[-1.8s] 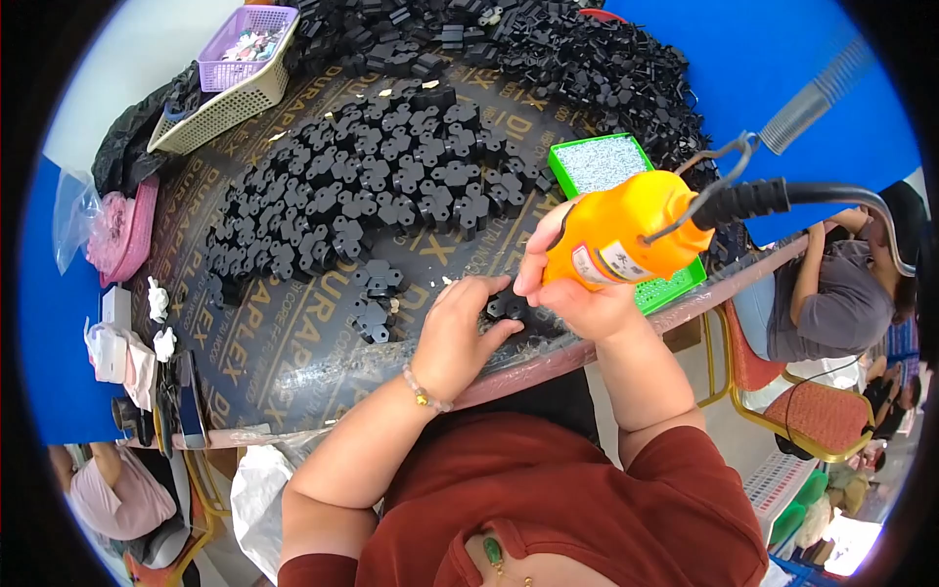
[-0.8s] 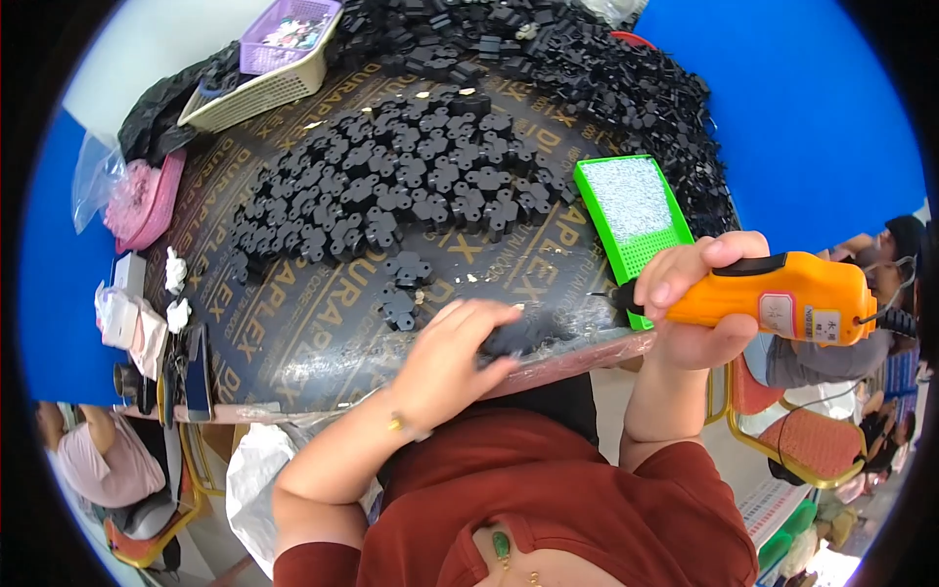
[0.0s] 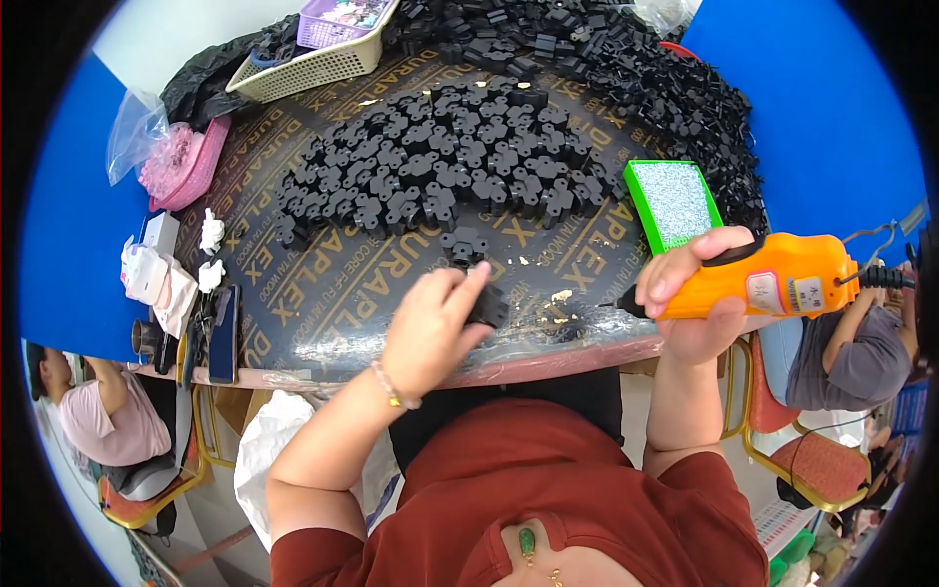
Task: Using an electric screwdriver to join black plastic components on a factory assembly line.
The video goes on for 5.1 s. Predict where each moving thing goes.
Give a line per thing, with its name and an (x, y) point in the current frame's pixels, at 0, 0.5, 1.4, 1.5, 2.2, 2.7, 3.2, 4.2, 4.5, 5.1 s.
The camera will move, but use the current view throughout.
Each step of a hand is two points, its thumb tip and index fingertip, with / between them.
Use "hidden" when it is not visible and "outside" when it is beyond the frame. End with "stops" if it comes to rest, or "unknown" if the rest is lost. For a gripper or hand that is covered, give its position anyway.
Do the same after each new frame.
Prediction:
orange electric screwdriver: (748, 279) (696, 247) (677, 231) (757, 251) (805, 292) (687, 228) (637, 217) (785, 265) (809, 281) (678, 205)
black plastic component: (486, 305) (531, 294) (535, 292) (540, 292) (558, 282) (540, 295) (543, 296) (576, 294) stops
black plastic component: (465, 247) (465, 247) (465, 247) (465, 247) (465, 247) (465, 247) (465, 247) (543, 283) stops
left hand: (480, 330)/(486, 270) (538, 316)/(524, 276) (538, 320)/(518, 288) (544, 315)/(524, 285) (556, 306)/(549, 265) (561, 304)/(553, 268) (564, 306)/(552, 277) (525, 308)/(540, 265) (538, 307)/(538, 261) (538, 306)/(536, 264)
right hand: (743, 311)/(704, 242) (647, 277)/(620, 217) (606, 264)/(588, 199) (717, 270)/(681, 202) (785, 294)/(773, 251) (612, 275)/(597, 204) (559, 260)/(569, 212) (759, 255)/(763, 239) (792, 280)/(785, 245) (612, 240)/(598, 187)

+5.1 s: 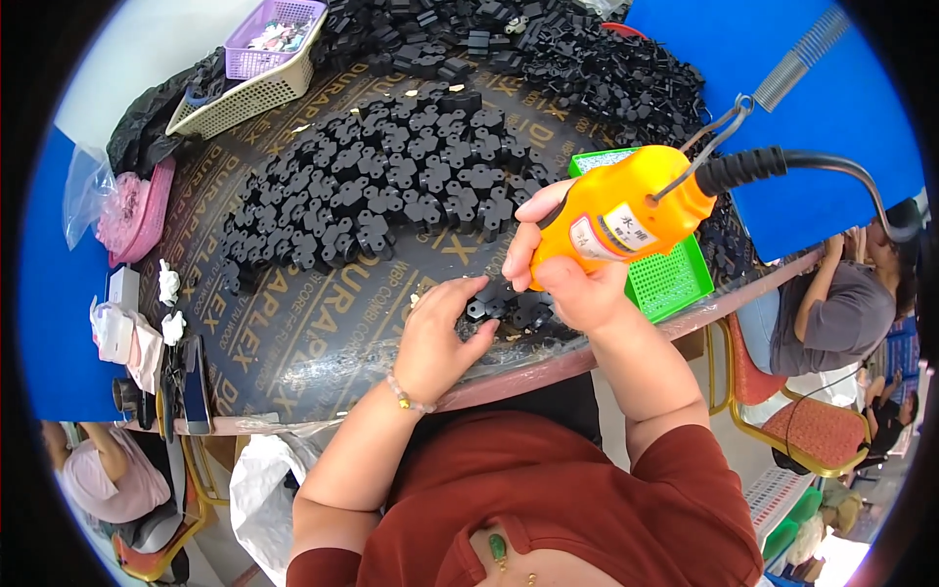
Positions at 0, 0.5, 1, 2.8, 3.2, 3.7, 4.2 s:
orange electric screwdriver: (619, 217) (585, 211) (736, 196) (605, 250) (549, 240) (582, 243) (760, 242)
black plastic component: (487, 305) (486, 307) (489, 304) (482, 310) (475, 324) (491, 305) (500, 287)
black plastic component: (373, 235) (373, 235) (373, 235) (373, 235) (373, 235) (373, 235) (378, 267)
left hand: (490, 326)/(482, 283) (489, 327)/(482, 285) (486, 326)/(486, 284) (493, 328)/(480, 287) (496, 326)/(482, 292) (503, 310)/(486, 269) (395, 292)/(398, 253)
right hand: (541, 270)/(527, 205) (498, 262)/(507, 217) (692, 195)/(691, 172) (551, 310)/(515, 232) (471, 313)/(473, 249) (497, 294)/(503, 216) (726, 232)/(727, 215)

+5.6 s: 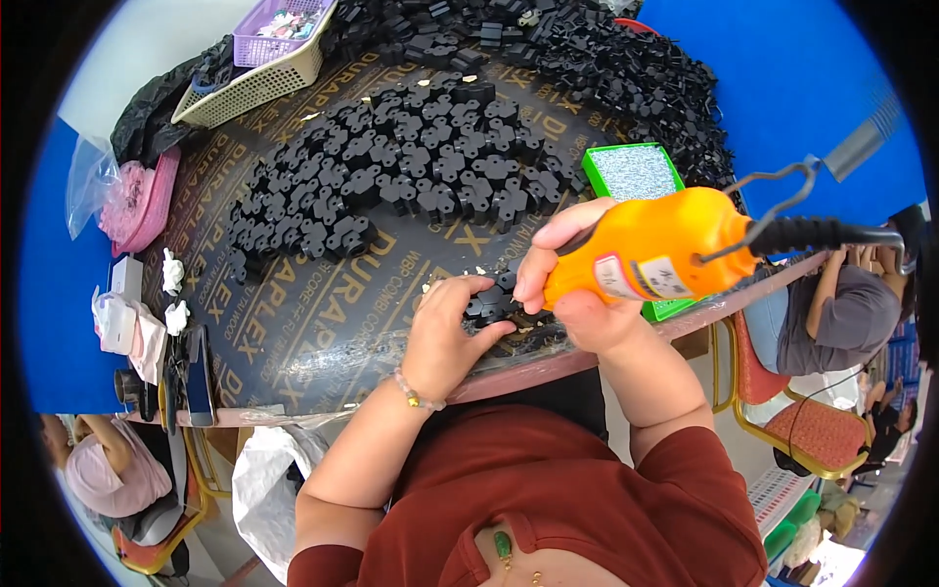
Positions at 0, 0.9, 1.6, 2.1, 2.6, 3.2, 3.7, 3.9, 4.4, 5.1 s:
orange electric screwdriver: (646, 252) (664, 285) (610, 233) (627, 243) (754, 265) (728, 309) (572, 245) (548, 251) (578, 257) (755, 283)
black plastic component: (554, 305) (554, 305) (554, 305) (554, 305) (554, 305) (554, 305) (534, 310) (526, 312) (507, 316) (378, 415)
black plastic component: (509, 282) (509, 282) (509, 282) (509, 282) (509, 282) (509, 282) hidden hidden hidden (395, 380)
black plastic component: (487, 307) (487, 300) (489, 307) (499, 309) (507, 305) (497, 309) (465, 325) (463, 326) (466, 327) (338, 439)
left hand: (505, 329)/(489, 286) (497, 323)/(493, 308) (506, 329)/(493, 283) (506, 328)/(491, 285) (507, 327)/(490, 280) (505, 327)/(487, 283) (506, 318)/(484, 290) (509, 321)/(488, 293) (518, 326)/(493, 279) (409, 419)/(402, 368)
right hand: (566, 308)/(544, 230) (588, 361)/(556, 260) (540, 293)/(530, 231) (549, 285)/(544, 219) (712, 260)/(718, 236) (694, 357)/(635, 254) (479, 322)/(473, 239) (470, 312)/(475, 247) (533, 291)/(515, 208) (759, 289)/(731, 223)

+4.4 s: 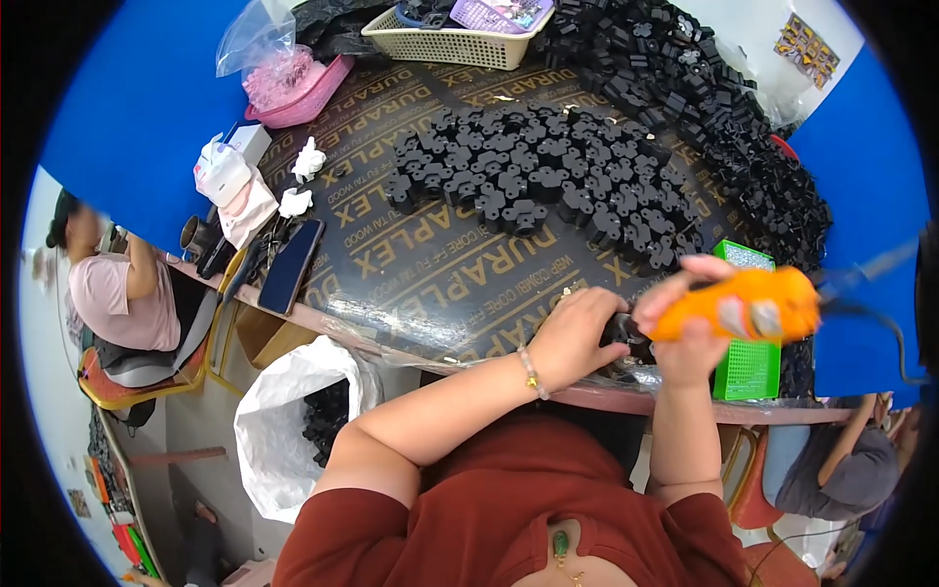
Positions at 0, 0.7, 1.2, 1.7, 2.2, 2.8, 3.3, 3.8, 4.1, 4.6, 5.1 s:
orange electric screwdriver: (731, 310) (813, 384) (794, 346) (786, 349) (758, 249) (763, 299) (776, 292) (771, 294) (763, 291) (769, 299) (780, 287)
black plastic component: (634, 340) (519, 368) hidden hidden hidden hidden hidden hidden hidden hidden hidden
black plastic component: (616, 332) (500, 365) hidden hidden hidden hidden hidden hidden hidden hidden hidden
left hand: (626, 355)/(627, 307) (522, 390)/(530, 345) (303, 349)/(298, 341) (314, 148)/(307, 139) outside outside (705, 531)/(757, 546) (608, 586)/(693, 546) (550, 561)/(539, 541) outside outside
right hand: (701, 319)/(696, 259) (816, 388)/(812, 335) (795, 348)/(785, 294) (778, 350)/(777, 307) (732, 252)/(725, 214) (723, 306)/(723, 262) (765, 305)/(752, 257) (736, 296)/(734, 256) (722, 292)/(730, 255) (746, 309)/(737, 264) (768, 289)/(759, 246)

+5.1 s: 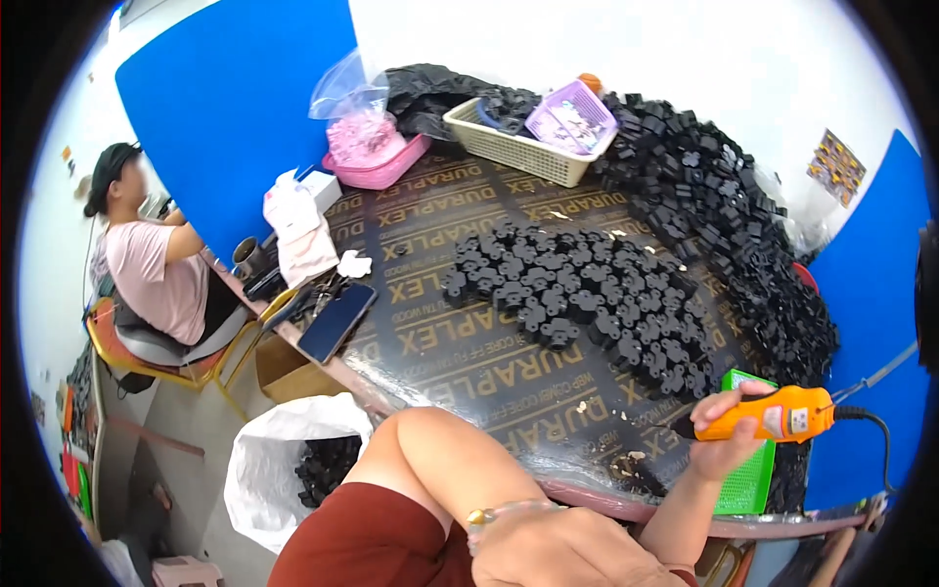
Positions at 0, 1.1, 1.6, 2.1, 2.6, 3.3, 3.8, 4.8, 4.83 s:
orange electric screwdriver: (763, 417) (754, 409) (784, 425) (820, 477) (812, 478) (812, 485) (799, 497) (749, 427) (753, 431)
black plastic component: (555, 332) (555, 332) (555, 332) (601, 406) (632, 442) (633, 446) stops
left hand: outside (355, 269)/(350, 261) (466, 296)/(467, 254) (586, 417)/(602, 387) (617, 458)/(639, 425) (618, 460)/(637, 430) (619, 464)/(637, 433) (626, 469)/(641, 436) (627, 470)/(642, 437)
right hand: (750, 420)/(750, 382) (743, 409)/(742, 377) (767, 426)/(766, 392) (807, 461)/(815, 449) (798, 462)/(804, 457) (799, 469)/(805, 463) (785, 506)/(785, 458) (711, 435)/(714, 407) (723, 442)/(722, 407)

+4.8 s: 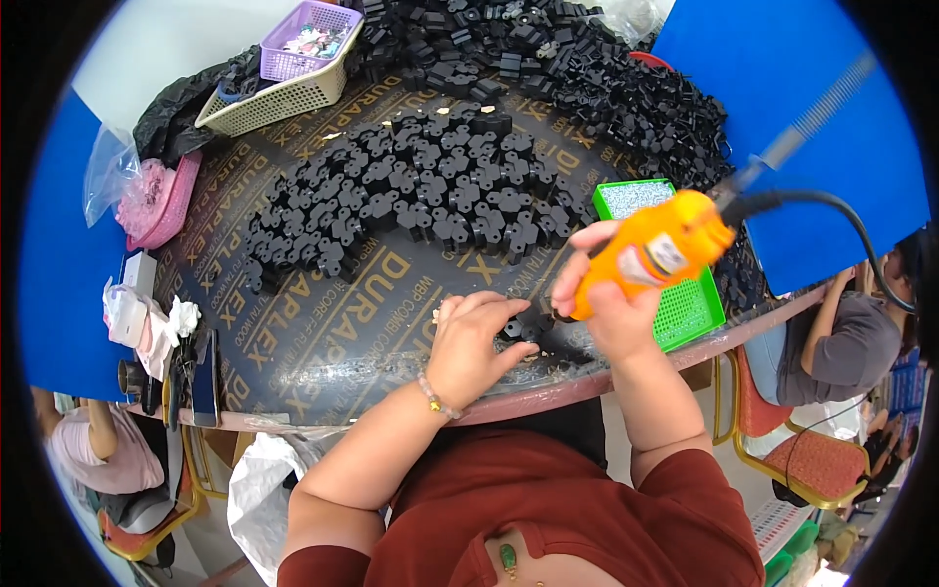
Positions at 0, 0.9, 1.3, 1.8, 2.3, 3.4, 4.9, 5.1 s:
orange electric screwdriver: (650, 252) (774, 268) (733, 299) (623, 264) (574, 259) (741, 294) (760, 305) (692, 274)
black plastic component: (524, 324) (521, 319) (524, 319) (511, 328) (503, 337) hidden hidden hidden
black plastic component: (260, 277) (260, 277) (260, 277) (260, 277) (260, 277) (260, 277) (516, 322) (518, 324)
left hand: (530, 348)/(524, 305) (519, 341)/(516, 300) (523, 343)/(518, 301) (526, 343)/(519, 309) (527, 339)/(518, 303) (256, 306)/(244, 264) (520, 346)/(517, 304) (525, 346)/(521, 303)
right hand: (605, 287)/(589, 235) (751, 254)/(756, 245) (706, 333)/(672, 257) (554, 312)/(540, 250) (481, 324)/(491, 282) (744, 315)/(720, 246) (754, 332)/(724, 251) (652, 317)/(617, 241)

